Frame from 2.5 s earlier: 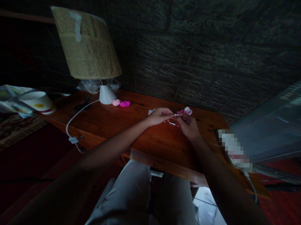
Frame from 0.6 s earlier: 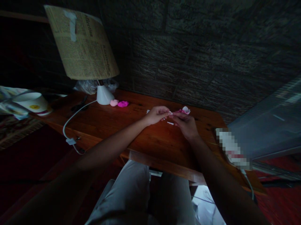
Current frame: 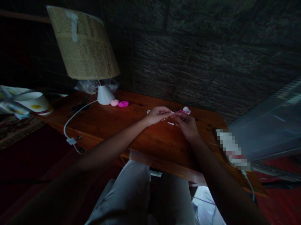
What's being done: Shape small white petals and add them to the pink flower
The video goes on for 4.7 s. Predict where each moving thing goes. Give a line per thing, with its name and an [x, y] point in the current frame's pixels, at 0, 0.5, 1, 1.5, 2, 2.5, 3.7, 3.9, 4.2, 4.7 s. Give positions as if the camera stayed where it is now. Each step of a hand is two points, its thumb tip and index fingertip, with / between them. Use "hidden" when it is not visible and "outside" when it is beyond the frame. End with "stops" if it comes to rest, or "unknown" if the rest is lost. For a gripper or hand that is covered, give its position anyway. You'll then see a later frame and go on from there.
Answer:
left hand: [174, 115]/[171, 115] [174, 114]/[171, 114] [172, 111]/[171, 114] [174, 114]/[171, 115] [171, 110]/[168, 112] [173, 113]/[170, 116] [172, 108]/[171, 116] stops

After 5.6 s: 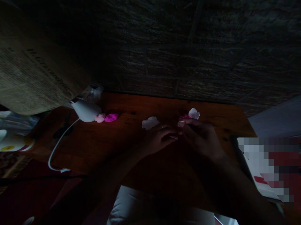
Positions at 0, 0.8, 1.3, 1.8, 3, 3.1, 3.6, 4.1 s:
small white clay petal: [181, 123] [181, 122] [178, 124] [176, 126] [174, 130] [174, 130] [176, 127] [177, 125]
left hand: [177, 140]/[179, 134] [174, 127]/[172, 127] [172, 126]/[169, 124] [173, 127]/[168, 125] [174, 131]/[169, 128] [173, 131]/[169, 128] [175, 132]/[172, 129] [175, 133]/[173, 127]
right hand: [179, 124]/[176, 126] [180, 124]/[178, 119] [177, 128]/[175, 121] [173, 130]/[174, 119] [176, 129]/[173, 124] [174, 131]/[172, 125] [177, 128]/[176, 125] [178, 126]/[178, 123]

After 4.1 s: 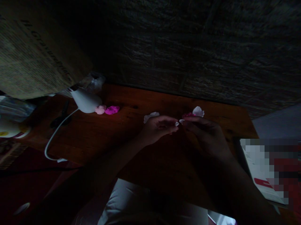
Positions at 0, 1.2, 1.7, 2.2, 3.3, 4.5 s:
right hand: [183, 123]/[183, 120] [183, 124]/[183, 120] [183, 124]/[181, 121] [182, 125]/[180, 122] [183, 127]/[181, 120] [176, 124]/[176, 124]

